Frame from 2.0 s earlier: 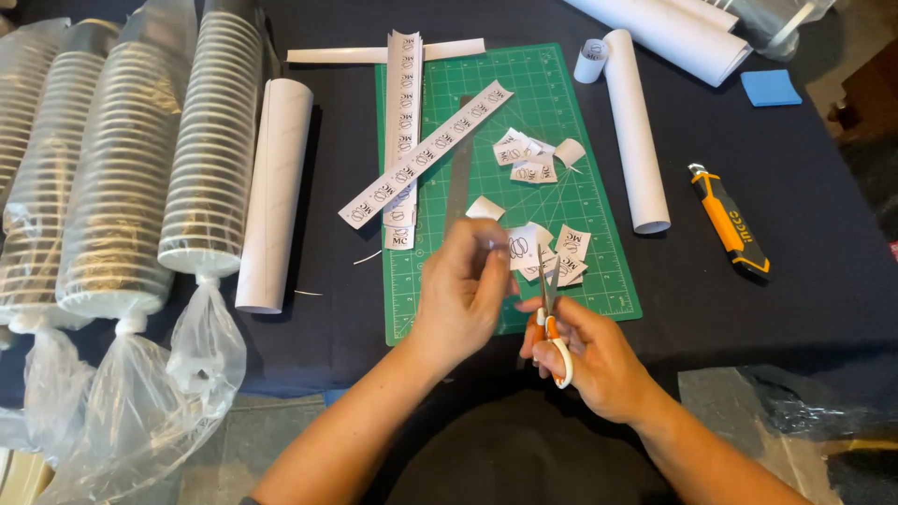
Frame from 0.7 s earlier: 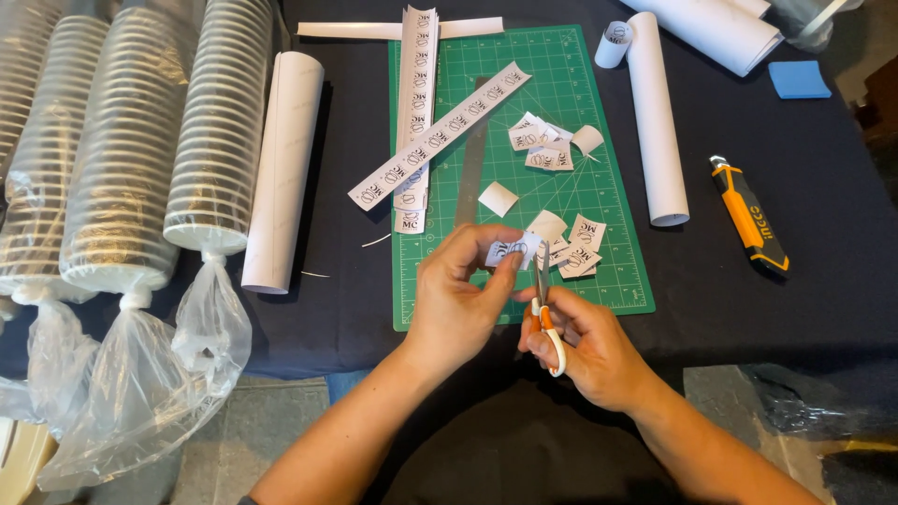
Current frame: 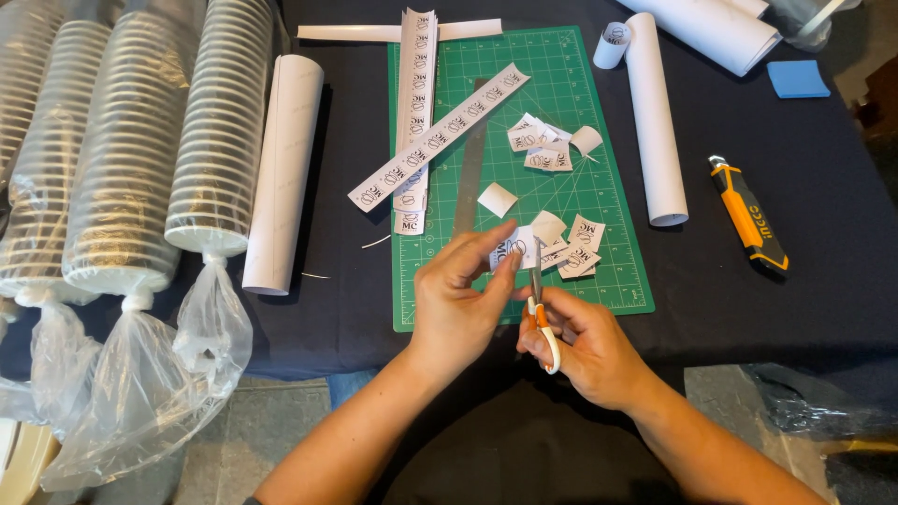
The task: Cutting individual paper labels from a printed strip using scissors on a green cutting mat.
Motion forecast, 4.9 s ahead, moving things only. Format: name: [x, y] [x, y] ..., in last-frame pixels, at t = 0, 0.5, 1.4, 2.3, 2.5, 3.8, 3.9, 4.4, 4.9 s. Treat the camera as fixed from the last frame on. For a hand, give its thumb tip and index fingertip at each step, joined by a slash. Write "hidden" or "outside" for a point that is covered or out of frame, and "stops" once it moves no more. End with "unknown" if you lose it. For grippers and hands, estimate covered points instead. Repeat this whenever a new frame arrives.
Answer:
orange and white scissors: [539, 307] [539, 307] [542, 308] [539, 308] [540, 309] [617, 285] stops
small MC logo label: [514, 250] [515, 252] [517, 256] [517, 258] [518, 260] [557, 230] [533, 214] [507, 201] [556, 189]
left hand: [512, 258]/[510, 223] [517, 263]/[512, 228] [524, 266]/[519, 230] [519, 266]/[514, 231] [523, 268]/[522, 236] [548, 231]/[563, 203] [522, 224]/[535, 188] [506, 196]/[513, 181] [513, 223]/[485, 204]
right hand: [525, 338]/[512, 300] [523, 340]/[511, 299] [522, 334]/[513, 306] [520, 334]/[515, 303] [523, 339]/[512, 300] [605, 306]/[589, 280] [606, 307]/[591, 279] [600, 308]/[587, 278] [598, 309]/[585, 282]

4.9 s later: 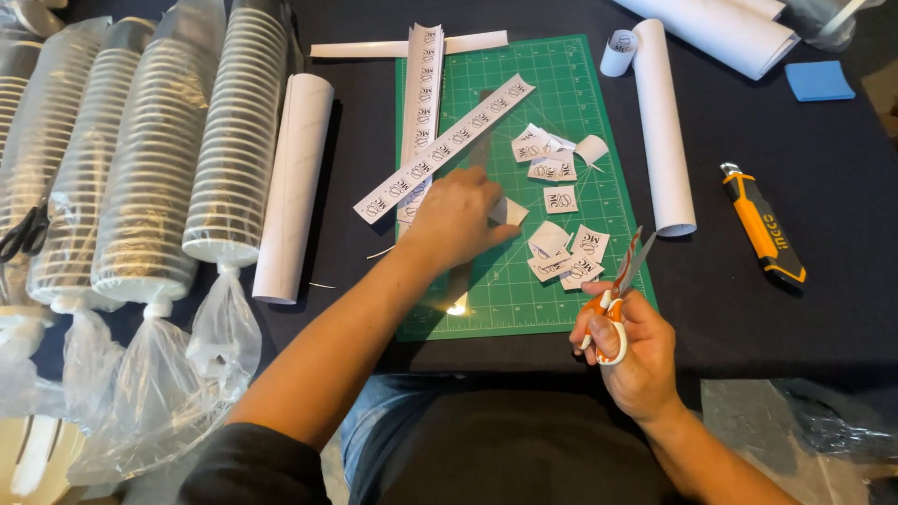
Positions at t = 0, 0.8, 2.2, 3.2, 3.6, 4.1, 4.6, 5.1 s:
orange and white scissors: [615, 297] [623, 299] [614, 294] [649, 249] [593, 281] [573, 344] [567, 341] [567, 340]
long printed label strip: [445, 147] [445, 147] [447, 142] [470, 271] [426, 297] [421, 304] stops
left hand: [515, 231]/[487, 213] [560, 248]/[570, 233] [407, 170]/[390, 169] [480, 296]/[481, 244] [525, 270]/[509, 276] [533, 279]/[498, 290] stops
right hand: [595, 319]/[584, 292] [600, 321]/[591, 288] [594, 318]/[585, 291] [596, 257]/[624, 232] [550, 301]/[568, 273] [548, 374]/[543, 329] [544, 373]/[540, 325] [542, 368]/[541, 328]

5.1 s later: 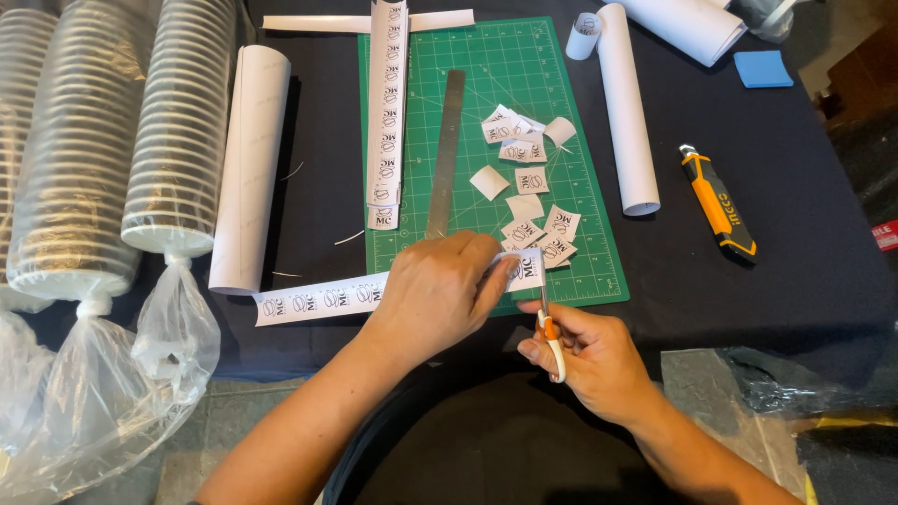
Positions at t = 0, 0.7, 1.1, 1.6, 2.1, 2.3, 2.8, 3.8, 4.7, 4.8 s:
orange and white scissors: [546, 318] [545, 320] [548, 320] [548, 317] [535, 328] [534, 326] [535, 330] [531, 325] [571, 281] [575, 267]
long printed label strip: [400, 288] [400, 288] [403, 290] [403, 288] [423, 283] [424, 285] [425, 287] [427, 288] [409, 296] [419, 295]
left hand: [513, 260]/[480, 273] [515, 260]/[482, 274] [517, 266]/[482, 279] [476, 275]/[476, 274] [506, 265]/[524, 221] [507, 268]/[530, 225] [497, 278]/[534, 220] [501, 273]/[533, 215] [516, 284]/[550, 226] [524, 284]/[555, 221]
right hand: [523, 347]/[520, 309] [521, 349]/[520, 309] [522, 349]/[523, 308] [526, 343]/[523, 313] [512, 359]/[508, 323] [511, 358]/[506, 320] [513, 359]/[508, 322] [507, 357]/[507, 321] [537, 303]/[545, 264] [535, 290]/[548, 261]

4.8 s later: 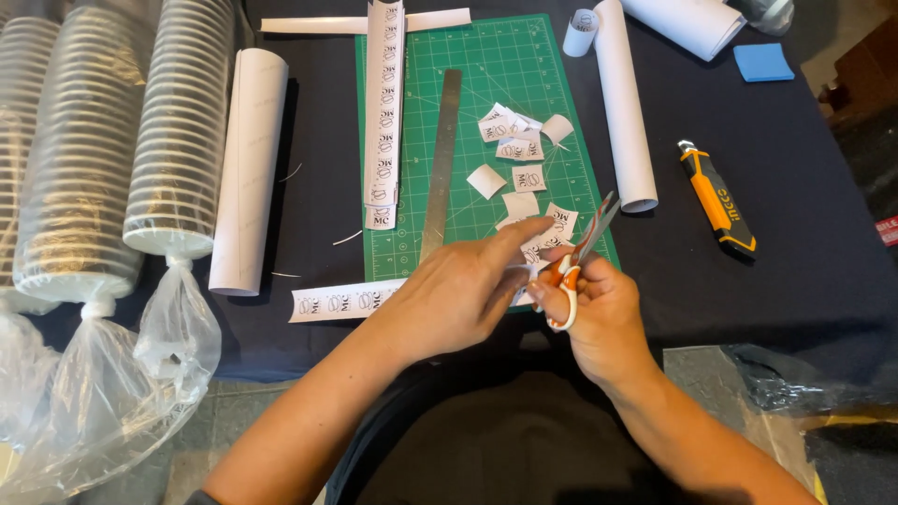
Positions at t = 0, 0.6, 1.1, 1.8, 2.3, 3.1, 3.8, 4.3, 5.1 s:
orange and white scissors: [572, 265] [547, 325] [528, 320] [527, 317] stops
long printed label strip: [417, 295] [438, 262] [448, 263] [446, 265] [447, 264] [447, 264] [448, 264] [446, 264] [424, 267]
left hand: [520, 283]/[549, 219] [500, 251]/[486, 249] [498, 243]/[489, 245] [502, 250]/[499, 247] stops
right hand: [533, 289]/[545, 260] [519, 354]/[513, 316] [501, 349]/[498, 316] [499, 348]/[497, 313] [499, 346]/[498, 321] [497, 347]/[504, 335] [496, 348]/[509, 341] [496, 346]/[495, 312] [496, 342]/[496, 306]

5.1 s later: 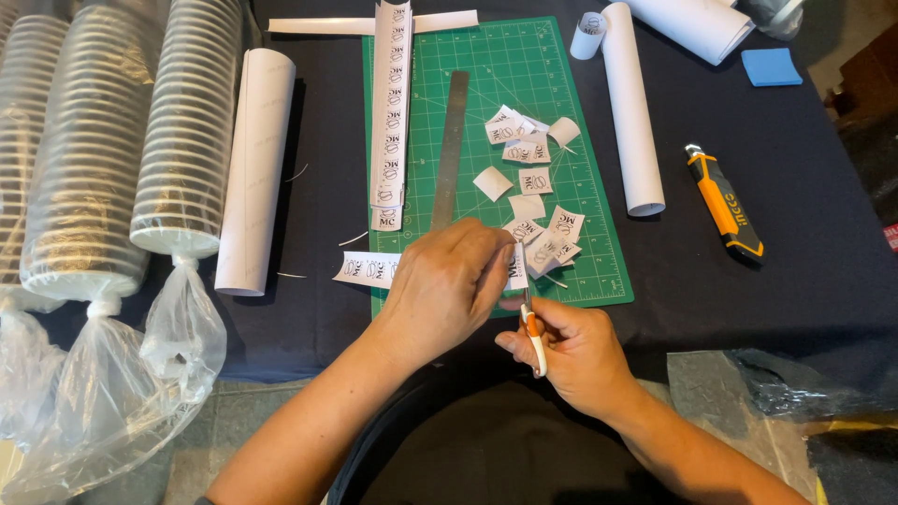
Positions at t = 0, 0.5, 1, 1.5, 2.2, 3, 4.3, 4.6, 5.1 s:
orange and white scissors: [529, 317] [596, 247] [548, 321] [538, 317] [537, 316] [538, 316] [547, 325] [540, 312] [539, 312]
long printed label strip: [432, 268] [446, 268] [460, 259] [472, 271] [475, 270] [476, 271] [468, 263] [468, 270] [470, 270]
left hand: [507, 250]/[507, 249] [509, 263]/[520, 223] [500, 242]/[487, 249] [510, 257]/[515, 250] [511, 257]/[517, 253] [513, 258]/[519, 252] [508, 254]/[486, 253] [508, 263]/[492, 262] [508, 262]/[502, 254]
right hand: [502, 344]/[502, 307] [549, 259]/[565, 228] [520, 353]/[516, 312] [508, 344]/[507, 318] [506, 343]/[505, 319] [507, 340]/[506, 312] [518, 352]/[516, 325] [510, 337]/[513, 309] [511, 335]/[514, 309]

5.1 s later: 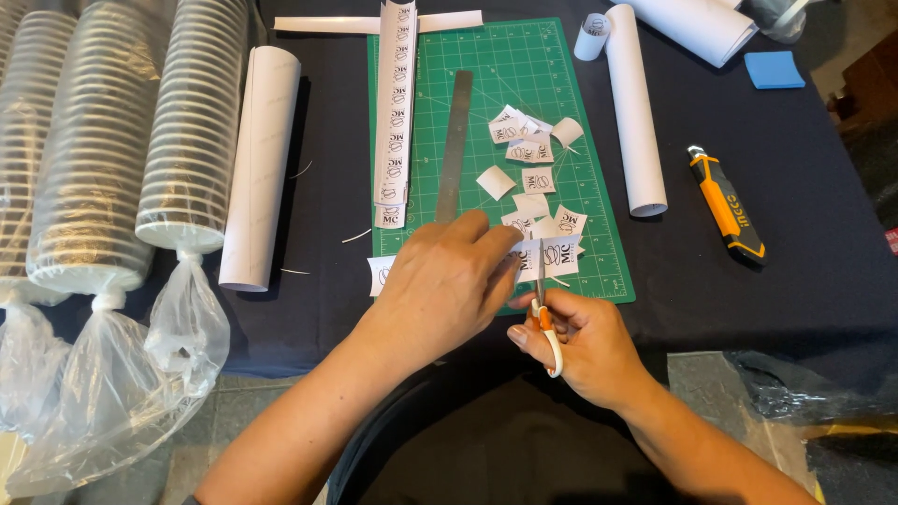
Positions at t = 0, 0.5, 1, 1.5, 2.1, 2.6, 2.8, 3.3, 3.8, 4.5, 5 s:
orange and white scissors: [542, 310] [541, 310] [541, 310] [541, 305] [586, 254] [535, 322] [535, 320] [535, 319] [534, 318] [533, 318] [552, 290]
long printed label strip: [474, 267] [475, 266] [476, 267] [457, 265] [492, 256] [505, 270] [504, 271] [506, 269] [507, 269] [506, 269] [490, 266]
left hand: [512, 259]/[506, 251] [512, 258]/[508, 246] [515, 258]/[509, 244] [511, 255]/[509, 238] [491, 257]/[496, 240] [510, 264]/[508, 257] [510, 265]/[512, 258] [510, 264]/[511, 258] [511, 266]/[514, 257] [512, 264]/[512, 259] [497, 257]/[509, 235]
right hand: [514, 333]/[517, 307] [516, 334]/[518, 309] [513, 333]/[517, 309] [510, 325]/[514, 304] [550, 265]/[553, 250] [507, 350]/[506, 326] [505, 346]/[505, 324] [505, 344]/[505, 322] [504, 342]/[507, 327] [504, 338]/[510, 329] [517, 308]/[520, 287]

